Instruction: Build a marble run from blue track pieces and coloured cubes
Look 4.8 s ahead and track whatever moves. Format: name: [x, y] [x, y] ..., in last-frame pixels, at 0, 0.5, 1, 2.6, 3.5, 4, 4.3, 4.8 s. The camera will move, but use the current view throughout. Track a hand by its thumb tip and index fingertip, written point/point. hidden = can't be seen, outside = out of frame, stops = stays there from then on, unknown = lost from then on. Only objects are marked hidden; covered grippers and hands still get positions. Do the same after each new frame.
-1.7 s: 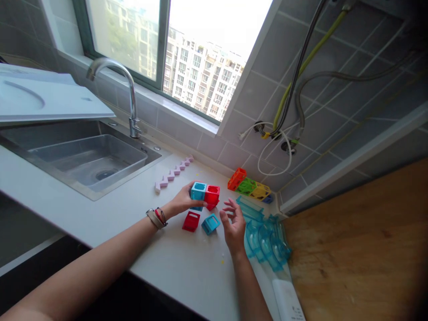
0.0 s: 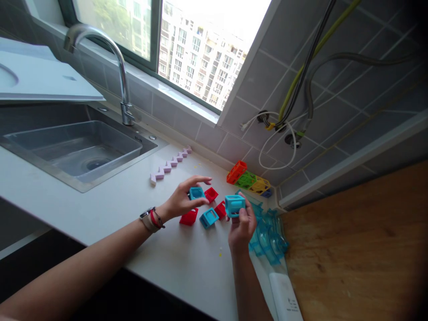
blue cube: [234, 206] [226, 219] [218, 242] stops
blue cube: [196, 193] [187, 181] [193, 190] [191, 190] [193, 188] [193, 189] stops
orange cube: [241, 166] [241, 166] [241, 166] [244, 162] [222, 182] [226, 177] stops
left hand: [209, 203]/[211, 181] [199, 185]/[195, 176] [203, 195]/[201, 190] [192, 175]/[194, 183] [196, 179]/[195, 184] [194, 178]/[195, 183] [194, 178]/[195, 179] [193, 177]/[193, 173]
right hand: [239, 209]/[239, 194] [231, 223]/[231, 207] [217, 251]/[219, 230] [243, 162]/[240, 167] [220, 188]/[224, 185] [229, 188]/[228, 177] [237, 177]/[238, 172] [236, 169]/[237, 174]

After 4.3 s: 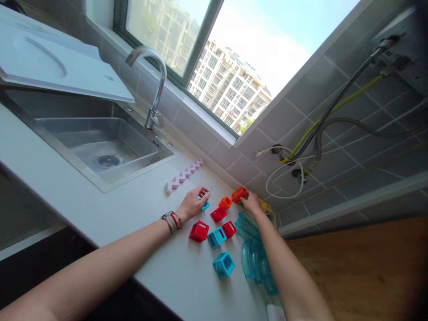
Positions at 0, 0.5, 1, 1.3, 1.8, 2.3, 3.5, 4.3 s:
orange cube: [225, 203] [225, 203] [225, 203] [225, 203] [225, 203] [225, 203] [225, 203] [236, 214]
orange cube: [236, 197] [234, 197] [249, 194] [227, 253] [167, 240] [182, 219] hidden [181, 220]
orange cube: [243, 193] [241, 196] [261, 199] [248, 264] [251, 304] [238, 285] [232, 281] [235, 288]
left hand: [210, 194]/[209, 194] [209, 193]/[207, 188] [211, 193]/[210, 190] [228, 254]/[230, 232] [178, 254]/[180, 238] [196, 219]/[204, 202] [253, 198]/[263, 196] [251, 204]/[252, 187]
right hand: [243, 197]/[245, 192] [245, 190]/[244, 195] [265, 197]/[259, 200] [254, 268]/[247, 265] [249, 306]/[250, 299] [234, 299]/[249, 279] [229, 288]/[237, 277] [244, 301]/[249, 286]

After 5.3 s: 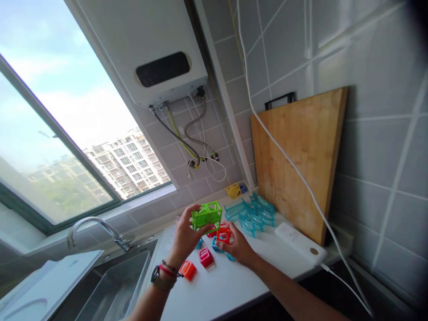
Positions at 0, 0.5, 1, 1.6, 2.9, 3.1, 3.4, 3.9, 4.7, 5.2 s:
blue cube: [230, 255] [230, 255] [230, 255] [236, 254] [209, 294] stops
orange cube: [223, 234] [237, 231] [235, 240] [236, 233] stops
green cube: hidden hidden hidden hidden outside outside outside outside [184, 297] [181, 297]
green cube: hidden hidden hidden hidden [254, 309] [256, 298] [244, 276] [234, 265] [216, 260] [216, 260]
green cube: hidden hidden hidden hidden outside outside [260, 312] [245, 282] [252, 286] [250, 290]
right hand: [219, 245]/[221, 225] [241, 232]/[233, 226] [231, 231]/[227, 231] [234, 247]/[232, 245] [253, 299]/[244, 294] [256, 287]/[247, 286] [238, 275]/[234, 262] [223, 276]/[222, 249] [232, 278]/[224, 259] [236, 276]/[235, 268]

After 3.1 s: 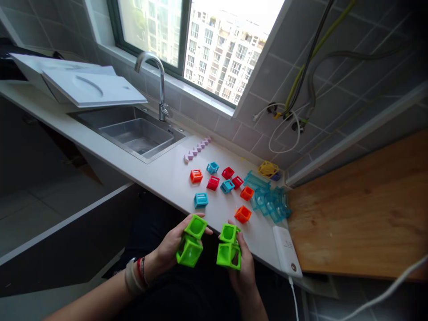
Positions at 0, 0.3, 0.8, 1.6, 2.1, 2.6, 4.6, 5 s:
green cube: [196, 227] [198, 234] [197, 235] [182, 183] stops
green cube: [189, 252] [188, 258] [185, 262] hidden hidden [161, 180] [206, 158] [206, 158]
green cube: [229, 234] [234, 218] [227, 204] [217, 189] stops
green cube: [228, 255] [228, 242] [227, 219] [228, 225] [231, 228] [258, 229] stops
left hand: [196, 219]/[205, 218] [196, 222]/[202, 221] [195, 228]/[198, 221] [187, 188]/[191, 174] [182, 184]/[181, 183] [177, 177]/[176, 169] [190, 219]/[194, 202] [210, 238]/[217, 236]
right hand: [241, 233]/[229, 223] [236, 215]/[235, 205] [217, 202]/[228, 189] [221, 209]/[224, 195] [232, 214]/[232, 208] [256, 219]/[260, 217] [262, 220]/[263, 215] [269, 224]/[267, 218]

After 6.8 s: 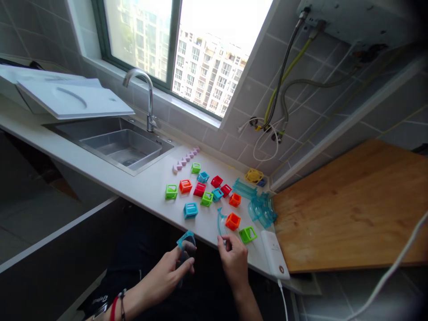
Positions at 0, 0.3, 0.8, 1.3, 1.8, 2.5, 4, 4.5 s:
blue cube: [217, 194] [217, 194] [217, 194] [217, 194] [217, 194] [219, 187] [224, 183] [224, 183]
blue cube: [203, 177] [203, 177] [203, 177] [203, 177] [203, 177] [217, 176] [221, 173] [221, 173]
red cube: [217, 181] [217, 181] [217, 181] [217, 181] [217, 181] [224, 183] [228, 179] [228, 179]
red cube: [199, 190] [199, 190] [199, 190] [199, 190] [202, 192] [210, 185] [216, 181] [216, 181]
orange cube: [235, 200] [235, 200] [235, 200] [235, 200] [235, 200] [234, 191] [238, 187] [238, 187]
orange cube: [185, 186] [185, 186] [185, 186] [185, 186] [193, 184] [210, 178] [215, 176] [215, 176]
orange cube: [233, 221] [233, 221] [233, 221] [233, 221] [232, 220] [221, 202] [227, 197] [227, 197]
green cube: [171, 192] [171, 192] [171, 192] [171, 192] [187, 192] [202, 185] [208, 179] [208, 179]
green cube: [207, 199] [207, 199] [207, 199] [207, 199] [207, 199] [209, 194] [217, 190] [217, 190]
green cube: [248, 235] [248, 235] [248, 235] [248, 235] [242, 228] [228, 198] [235, 194] [235, 194]
curved blue track piece: [221, 223] [213, 218] [215, 210] stops
curved blue track piece: [185, 248] [184, 246] [173, 172] [171, 179] [194, 178] [211, 172] stops
straight blue track piece: hidden hidden hidden hidden hidden [249, 188] [244, 181] [243, 181]
left hand: [195, 257]/[196, 251] [187, 249]/[192, 243] [171, 179]/[168, 175] [166, 174]/[166, 173] [194, 190]/[194, 180] [204, 173]/[206, 170] [226, 190]/[231, 182] [224, 184]/[227, 183]
right hand: [220, 238]/[221, 247] [215, 232]/[215, 227] [212, 274]/[208, 270] [216, 265]/[211, 261] [237, 222]/[247, 214] [237, 191]/[238, 188] [245, 185]/[248, 181] [246, 186]/[246, 184]

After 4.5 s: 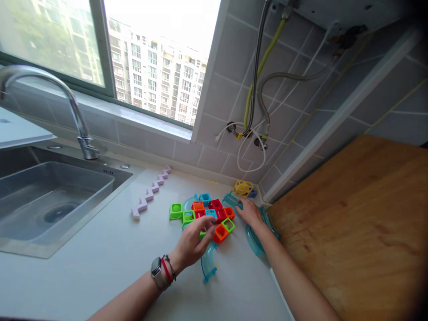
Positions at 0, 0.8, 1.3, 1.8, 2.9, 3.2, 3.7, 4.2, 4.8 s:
straight blue track piece: [233, 201] [223, 249] [175, 219] [177, 205] [187, 206] [190, 206] [187, 214] stops
straight blue track piece: hidden [231, 248] [248, 267] [243, 267] [240, 267] [240, 265] [221, 205] [221, 210] [221, 210]
left hand: [213, 229]/[217, 223] [226, 252]/[226, 236] [180, 223]/[181, 218] [175, 213]/[174, 208] [197, 209]/[201, 210] [192, 211]/[192, 206] [174, 244]/[180, 243] stops
right hand: [238, 206]/[237, 204] [230, 261]/[230, 264] [251, 273]/[247, 272] [247, 274]/[243, 271] [242, 276]/[239, 273] [243, 275]/[239, 271] [225, 210]/[224, 209] [246, 210]/[247, 206] [247, 231]/[251, 229]

